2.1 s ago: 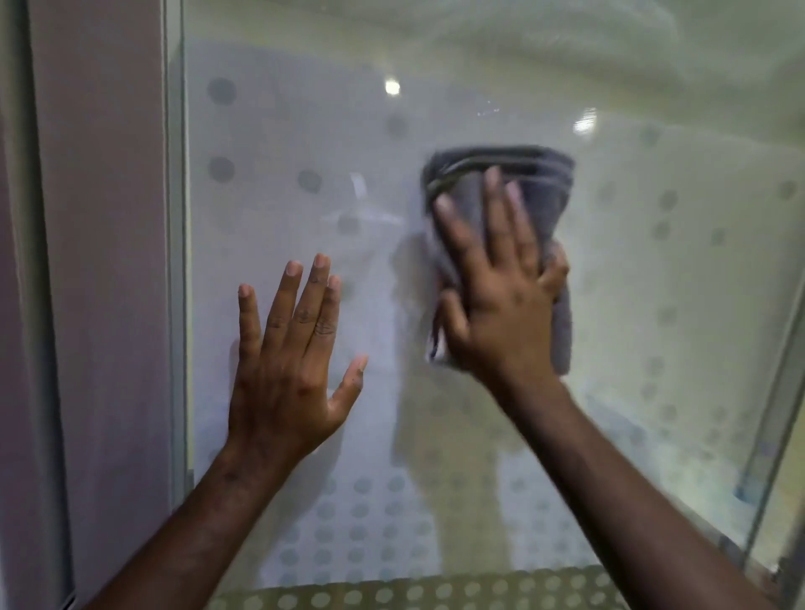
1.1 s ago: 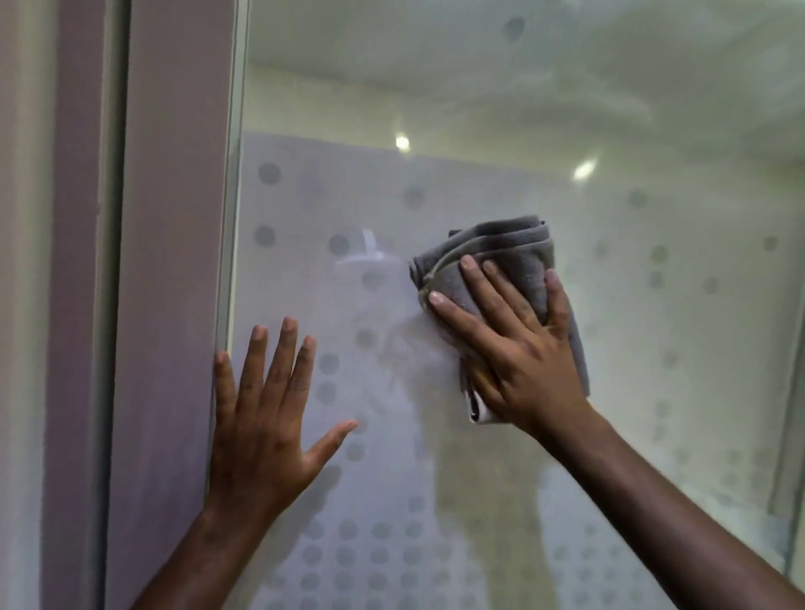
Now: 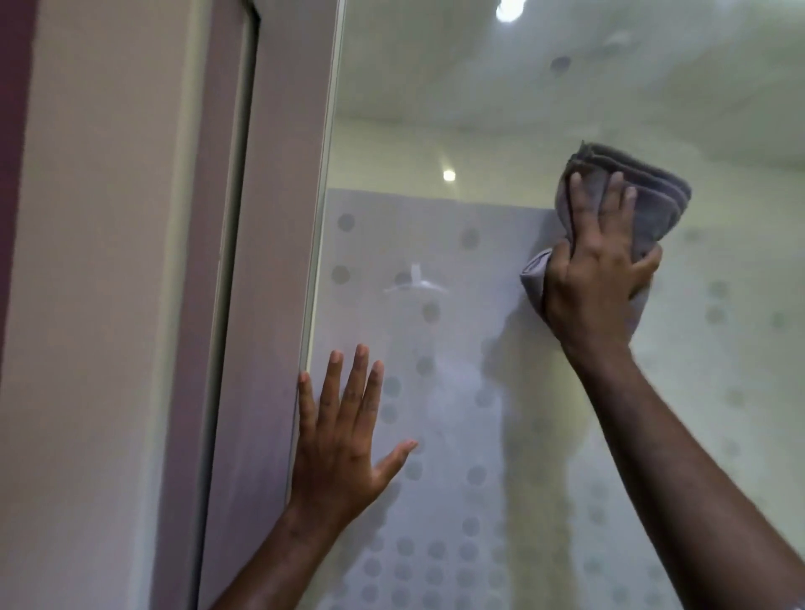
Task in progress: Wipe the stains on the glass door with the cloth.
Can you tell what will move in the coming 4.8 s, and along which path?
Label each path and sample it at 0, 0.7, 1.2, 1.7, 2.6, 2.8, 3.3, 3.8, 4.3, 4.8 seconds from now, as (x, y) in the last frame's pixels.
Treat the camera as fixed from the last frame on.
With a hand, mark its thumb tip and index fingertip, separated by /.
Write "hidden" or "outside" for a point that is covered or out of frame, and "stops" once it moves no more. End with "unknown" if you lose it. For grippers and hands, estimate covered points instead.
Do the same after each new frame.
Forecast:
gray cleaning cloth: (610, 233) (510, 254) (617, 226) (768, 285) (445, 318) (444, 407) (487, 333) (452, 482) (494, 292) (545, 228)
left hand: (408, 432)/(370, 362) (406, 431)/(369, 363) (396, 425)/(371, 362) (392, 423)/(368, 362) (402, 426)/(365, 361) (409, 441)/(365, 364) (388, 422)/(368, 365) (364, 417)/(363, 365) stops
right hand: (566, 245)/(582, 175) (470, 282)/(453, 211) (585, 273)/(580, 190) (756, 280)/(798, 231) (412, 348)/(405, 282) (429, 453)/(401, 387) (472, 358)/(453, 303) (438, 496)/(412, 451) (460, 326)/(462, 258) (523, 255)/(516, 196)

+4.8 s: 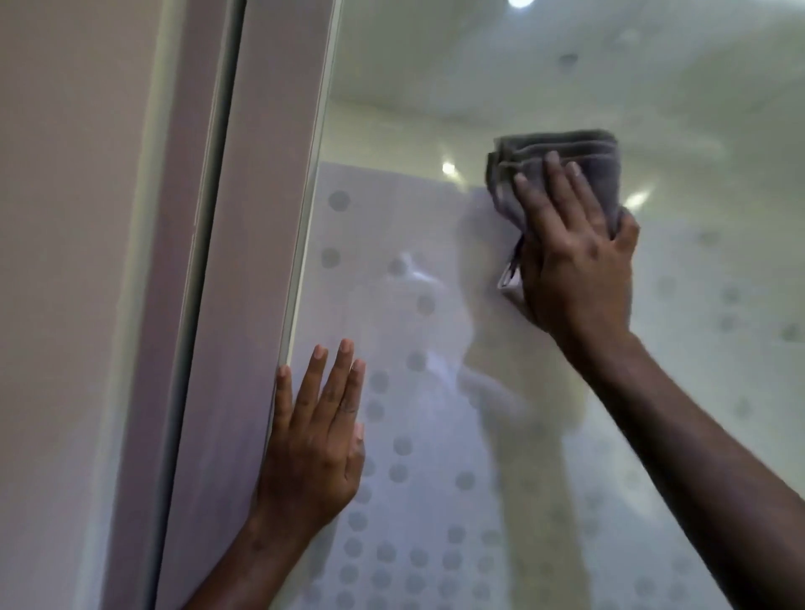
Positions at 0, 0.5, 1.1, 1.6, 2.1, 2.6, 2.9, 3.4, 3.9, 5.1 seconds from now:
gray cleaning cloth: (557, 216) (461, 470) (497, 376) (601, 222) (507, 173) outside (652, 293) (598, 407) (433, 514) (560, 534)
right hand: (531, 245)/(528, 179) (445, 489)/(417, 451) (486, 395)/(459, 350) (552, 251)/(567, 174) (488, 240)/(464, 150) (795, 332)/outside (603, 320)/(626, 246) (578, 439)/(572, 379) (418, 543)/(389, 503) (546, 564)/(528, 514)

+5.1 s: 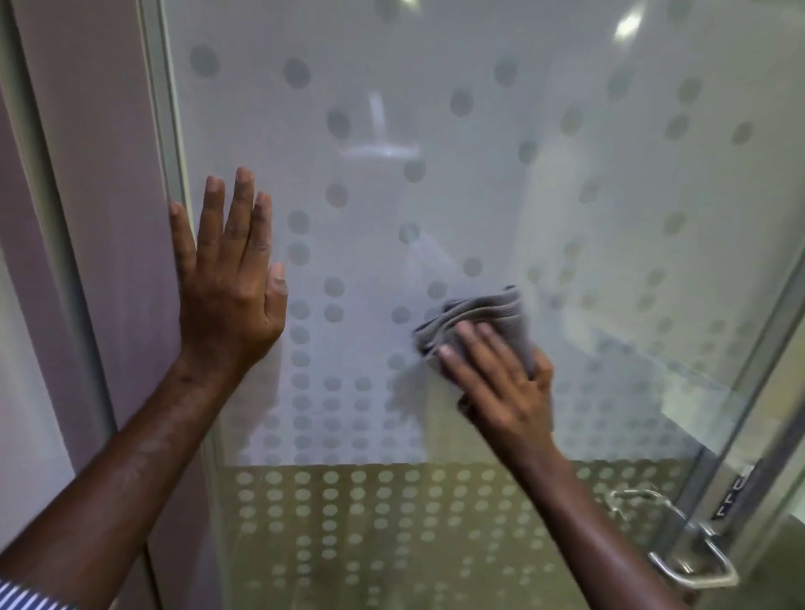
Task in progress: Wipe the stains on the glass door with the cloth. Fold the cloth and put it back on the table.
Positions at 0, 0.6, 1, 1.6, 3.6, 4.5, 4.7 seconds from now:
gray cleaning cloth: (484, 350) (718, 157) (556, 105) (578, 97) (480, 466) (428, 511) (427, 519)
left hand: (271, 257)/(254, 194) (272, 260)/(253, 194) (268, 261)/(252, 195) (268, 261)/(250, 197) (424, 429)/(443, 424) (368, 435)/(377, 446) (369, 447)/(374, 461)
right hand: (470, 375)/(456, 337) (671, 194)/(734, 110) (546, 154)/(527, 81) (532, 150)/(544, 39) outside (447, 486)/(437, 454) (450, 501)/(423, 497)

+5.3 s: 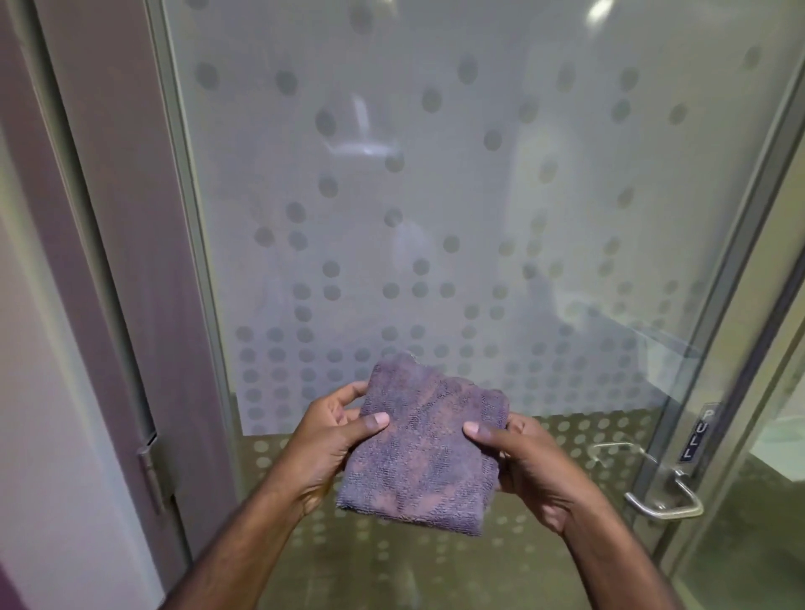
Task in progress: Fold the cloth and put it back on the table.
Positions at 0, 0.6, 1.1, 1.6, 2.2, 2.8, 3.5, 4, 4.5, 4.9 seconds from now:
gray cleaning cloth: (424, 444) (426, 400) (458, 382) (427, 387) (386, 393) (395, 412) (658, 452) outside outside outside
left hand: (399, 424)/(390, 389) (375, 366)/(375, 348) (378, 337)/(399, 344) (366, 368)/(377, 349) (318, 360)/(340, 367) (322, 388)/(325, 373) (557, 406)/(554, 392) outside outside outside
right hand: (463, 432)/(450, 420) (480, 392)/(469, 347) (502, 356)/(515, 365) (480, 335)/(459, 306) (423, 392)/(424, 348) (453, 418)/(446, 384) (782, 488)/(765, 459) outside outside outside

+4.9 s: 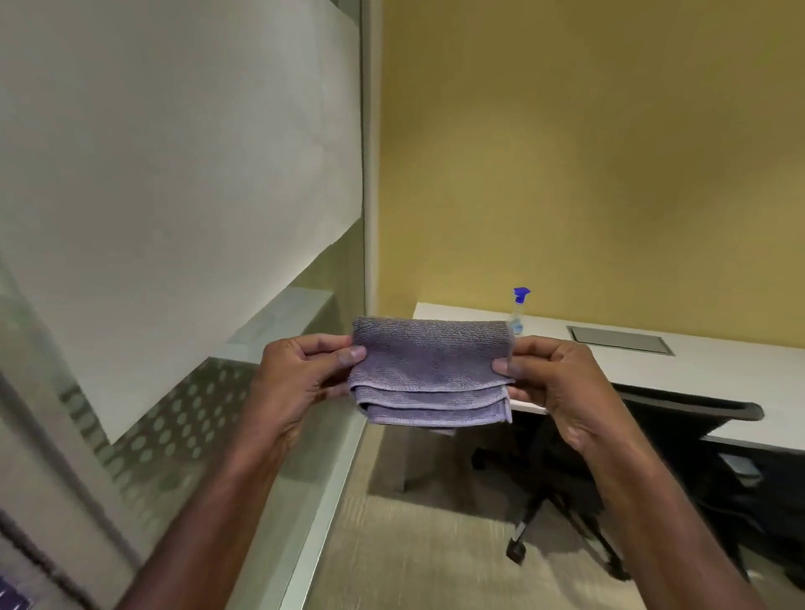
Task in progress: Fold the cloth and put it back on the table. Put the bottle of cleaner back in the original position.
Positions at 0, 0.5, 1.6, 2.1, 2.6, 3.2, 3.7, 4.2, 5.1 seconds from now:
gray cleaning cloth: (431, 371) (480, 344) (475, 346) (465, 376) (461, 389) (459, 391) (459, 395) (461, 396) (464, 391)
left hand: (361, 355)/(360, 344) (432, 310)/(434, 303) (458, 314)/(456, 311) (447, 334)/(444, 336) (444, 338)/(441, 341) (447, 340)/(442, 341) (449, 341)/(446, 345) (450, 348)/(446, 346) (460, 345)/(452, 335)
right hand: (495, 369)/(492, 356) (521, 323)/(521, 312) (500, 320)/(501, 319) (487, 338)/(487, 340) (486, 344)/(486, 349) (479, 349)/(485, 345) (480, 353)/(480, 355) (476, 345)/(480, 348) (474, 332)/(481, 330)

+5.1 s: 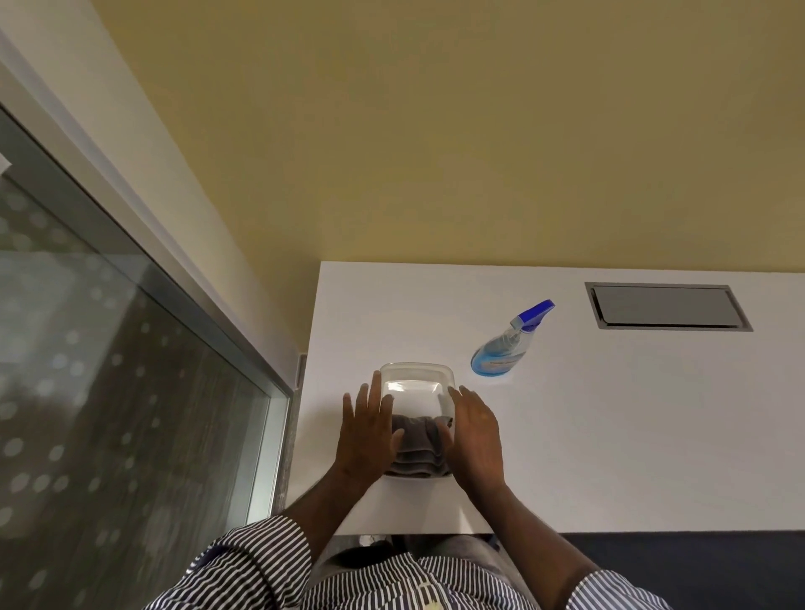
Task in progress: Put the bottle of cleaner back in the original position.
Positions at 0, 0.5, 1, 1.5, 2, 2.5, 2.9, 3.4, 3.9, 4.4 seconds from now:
spray bottle of blue cleaner: (507, 345) (507, 345) (499, 312) (482, 304) (474, 312) (476, 315) (476, 316) (487, 312) (497, 312) (503, 328)
left hand: (406, 431)/(389, 396) (478, 367)/(464, 321) (512, 340)/(500, 315) (497, 303)/(476, 285) (487, 309)/(455, 290) (485, 320)/(459, 301) (487, 324)/(465, 310) (499, 325)/(476, 302) (511, 317)/(491, 305) (518, 338)/(505, 323)
right hand: (432, 413)/(447, 391) (494, 333)/(520, 298) (543, 295)/(517, 301) (518, 286)/(512, 284) (508, 267)/(505, 273) (487, 268)/(496, 279) (488, 267)/(485, 283) (505, 247)/(490, 265) (520, 235)/(501, 248) (543, 241)/(511, 257)

